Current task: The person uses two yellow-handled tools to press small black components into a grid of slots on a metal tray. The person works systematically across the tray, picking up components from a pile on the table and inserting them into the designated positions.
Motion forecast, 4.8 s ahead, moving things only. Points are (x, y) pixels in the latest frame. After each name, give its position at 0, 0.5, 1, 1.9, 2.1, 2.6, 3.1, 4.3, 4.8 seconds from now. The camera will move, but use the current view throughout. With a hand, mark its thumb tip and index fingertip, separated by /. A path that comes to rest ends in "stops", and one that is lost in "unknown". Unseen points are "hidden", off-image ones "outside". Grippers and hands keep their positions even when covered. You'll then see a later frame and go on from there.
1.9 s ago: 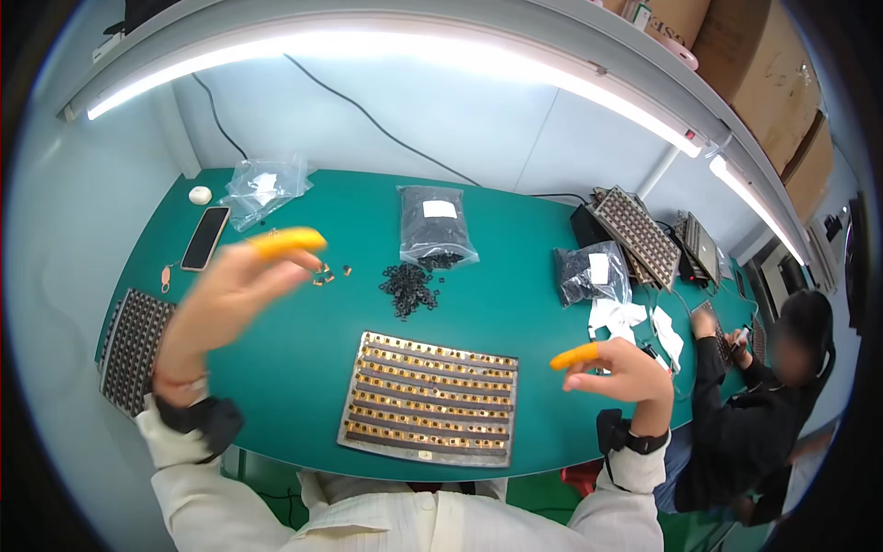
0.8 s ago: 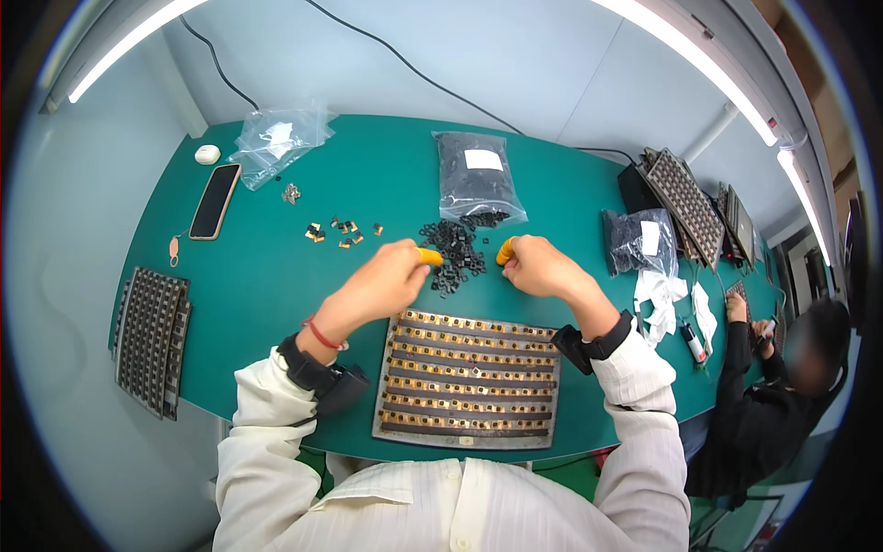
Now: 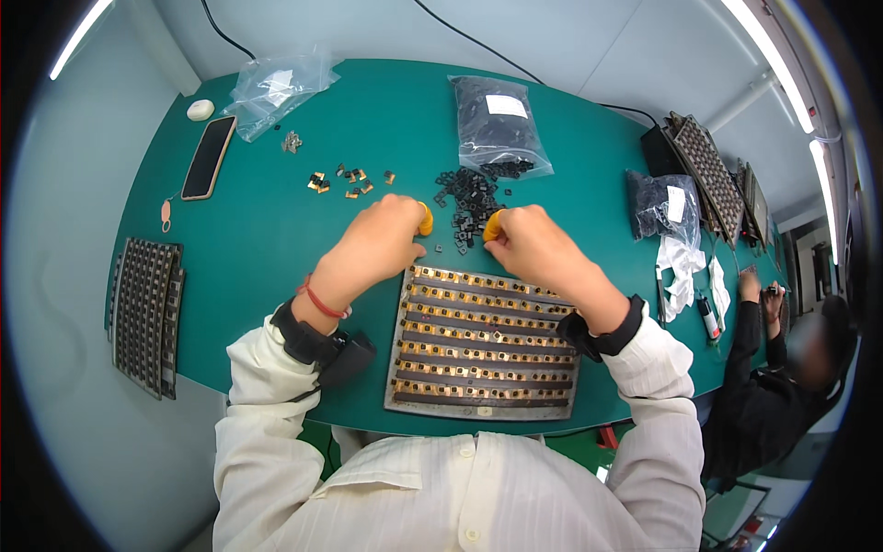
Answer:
small black square frame: hidden (498, 257) (499, 254) (595, 282) (586, 296) (570, 293) (569, 298) hidden hidden
small black square frame: (437, 248) hidden hidden (419, 268) (413, 271) (407, 274) hidden hidden hidden
left hand: (419, 248)/(420, 229) (437, 249)/(429, 238) (416, 239)/(408, 226) (411, 271)/(409, 260) (411, 282)/(389, 279) (421, 290)/(375, 295) (446, 256)/(428, 246) (413, 242)/(405, 233) (428, 271)/(421, 264)
right hand: (492, 242)/(497, 239) (531, 252)/(532, 242) (502, 256)/(504, 246) (600, 288)/(604, 279) (591, 303)/(595, 296) (573, 305)/(584, 309) (573, 311)/(590, 318) (480, 251)/(487, 242) (504, 258)/(512, 251)

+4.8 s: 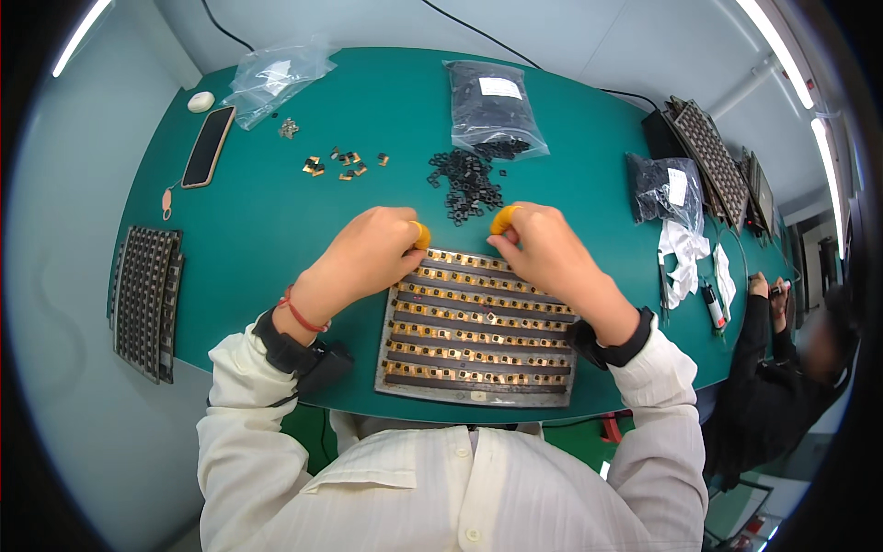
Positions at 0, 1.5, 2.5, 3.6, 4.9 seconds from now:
small black square frame: hidden hidden (500, 234) (566, 271) (551, 274)
left hand: (420, 252)/(413, 245) (443, 234)/(431, 229) (436, 225)/(425, 217) (427, 259)/(418, 254) (452, 218)/(444, 206)
right hand: (497, 238)/(505, 231) (494, 228)/(499, 216) (505, 238)/(508, 228) (560, 281)/(563, 272) (545, 283)/(565, 284)

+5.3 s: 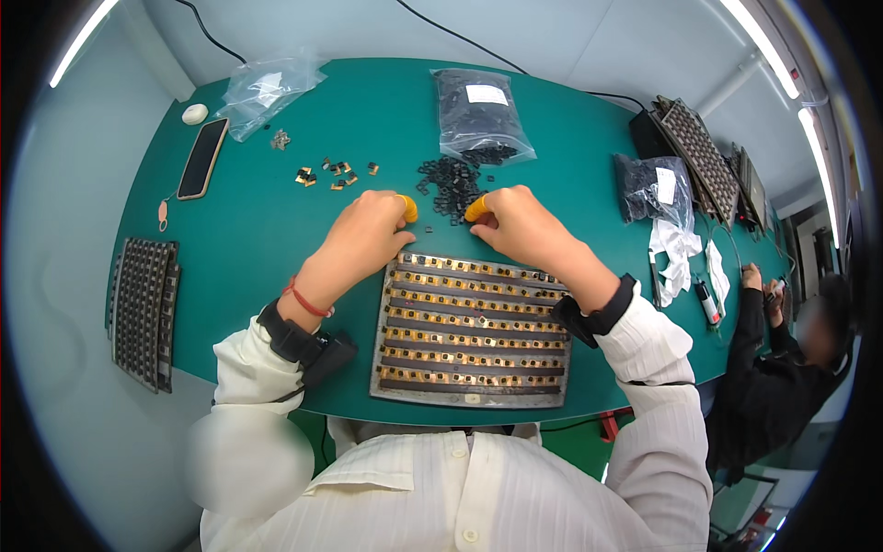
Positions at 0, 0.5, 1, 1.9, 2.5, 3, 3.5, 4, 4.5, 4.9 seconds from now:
small black square frame: hidden (472, 233) (475, 233) (528, 274) (523, 276) (531, 275) hidden hidden hidden hidden
small black square frame: (428, 229) (434, 241) (441, 254) (433, 271) hidden hidden hidden hidden hidden hidden
left hand: (408, 233)/(403, 217) (431, 229)/(421, 222) (436, 261)/(432, 251) (446, 288)/(402, 288) (442, 233)/(426, 219) (436, 232)/(424, 226) (410, 216)/(403, 209) (435, 230)/(425, 222) (422, 232)/(407, 226) (420, 233)/(411, 225)
right hand: (478, 228)/(477, 216) (490, 234)/(490, 221) (478, 235)/(480, 226) (532, 277)/(543, 282) (521, 285)/(540, 299) (555, 282)/(565, 292) (534, 291)/(549, 295) (517, 253)/(520, 239) (467, 234)/(474, 223) (459, 228)/(468, 224)

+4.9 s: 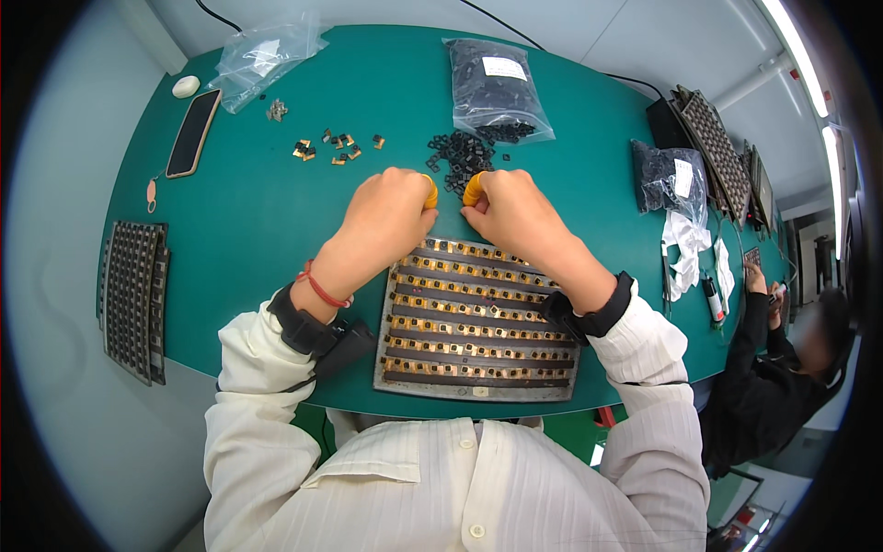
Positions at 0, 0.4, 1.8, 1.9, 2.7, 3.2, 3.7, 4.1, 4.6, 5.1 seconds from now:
small black square frame: (435, 208) (465, 239) hidden hidden hidden hidden hidden hidden hidden hidden
small black square frame: hidden hidden hidden hidden (490, 217) (497, 218) (505, 220) (528, 259) (519, 260) (529, 260)
left hand: (428, 212)/(419, 203) (460, 242)/(453, 232) (436, 197)/(428, 178) (451, 193)/(440, 177) (437, 212)/(429, 196) (443, 211)/(430, 202) (474, 253)/(465, 245) (486, 271)/(437, 270) (470, 252)/(439, 247) (465, 210)/(449, 202)
right hand: (470, 209)/(480, 204) (476, 208)/(477, 201) (525, 261)/(536, 267) (531, 262)/(544, 266) (503, 210)/(504, 199) (489, 217)/(502, 209) (509, 224)/(515, 211) (535, 264)/(540, 258) (518, 277)/(536, 286) (532, 251)/(531, 241)

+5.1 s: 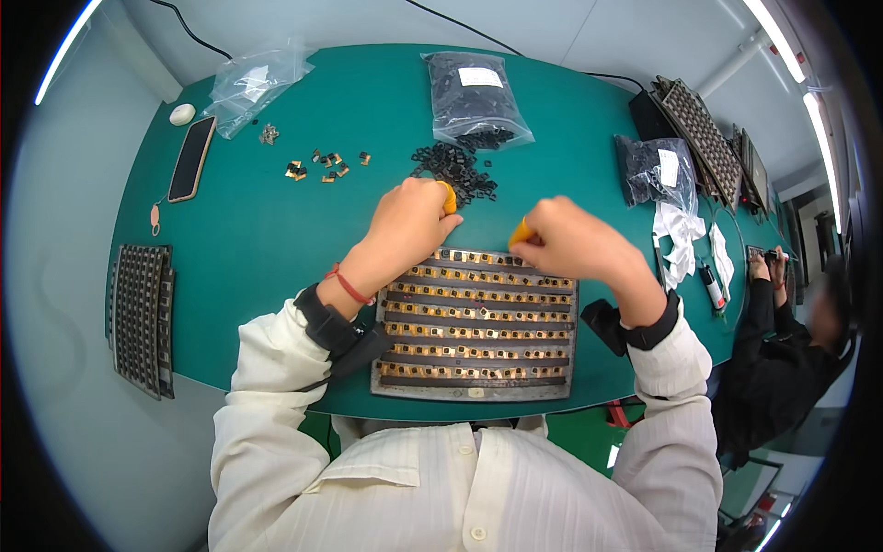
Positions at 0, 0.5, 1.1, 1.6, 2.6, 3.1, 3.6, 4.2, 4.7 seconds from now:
small black square frame: hidden (445, 218) (449, 217) (479, 253) hidden hidden hidden hidden hidden
small black square frame: hidden hidden (489, 218) (489, 222) (498, 264) (506, 260) (506, 260) hidden hidden
small black square frame: hidden hidden hidden hidden hidden hidden (453, 218) (449, 214) (486, 251)
small black square frame: hidden hidden hidden hidden hidden hidden hidden (490, 222) (511, 226)
left hand: (455, 218)/(439, 211) (431, 211)/(423, 201) (445, 219)/(434, 214) (476, 257)/(466, 250) (465, 239)/(449, 230) (466, 227)/(450, 220) (444, 221)/(438, 205) (448, 217)/(441, 210) (481, 254)/(476, 243)
right hand: (521, 254)/(521, 244) (495, 217)/(497, 206) (497, 223)/(501, 211) (499, 225)/(498, 218) (494, 279)/(515, 286) (510, 212)/(515, 201) (496, 219)/(500, 208) (497, 228)/(499, 222) (519, 230)/(522, 222)

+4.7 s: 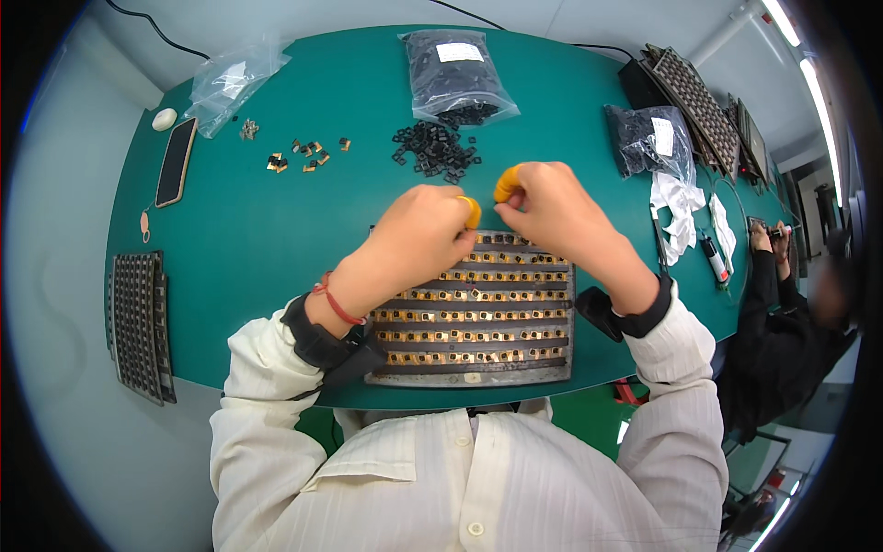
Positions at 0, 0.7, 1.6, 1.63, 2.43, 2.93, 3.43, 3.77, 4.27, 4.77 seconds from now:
small black square frame: (497, 203) (559, 258) hidden hidden hidden hidden hidden hidden hidden hidden
small black square frame: hidden hidden hidden hidden (429, 205) (432, 202) (378, 233) (383, 251) (378, 258) hidden
small black square frame: hidden hidden hidden hidden hidden (485, 206) (484, 203) (508, 222) (550, 259) (545, 263)
left hand: (468, 233)/(462, 223) (488, 257)/(444, 254) (433, 186)/(434, 181) (433, 188)/(434, 182) (418, 195)/(405, 189) (429, 207)/(418, 195) (376, 238)/(372, 225) (380, 255)/(373, 242) (375, 274)/(335, 285) (385, 261)/(358, 256)
right hand: (506, 206)/(508, 197) (564, 264)/(567, 255) (560, 248)/(566, 240) (561, 242)/(566, 233) (487, 210)/(494, 203) (506, 204)/(506, 192) (488, 208)/(493, 197) (518, 226)/(523, 215) (558, 267)/(562, 256) (549, 279)/(566, 283)

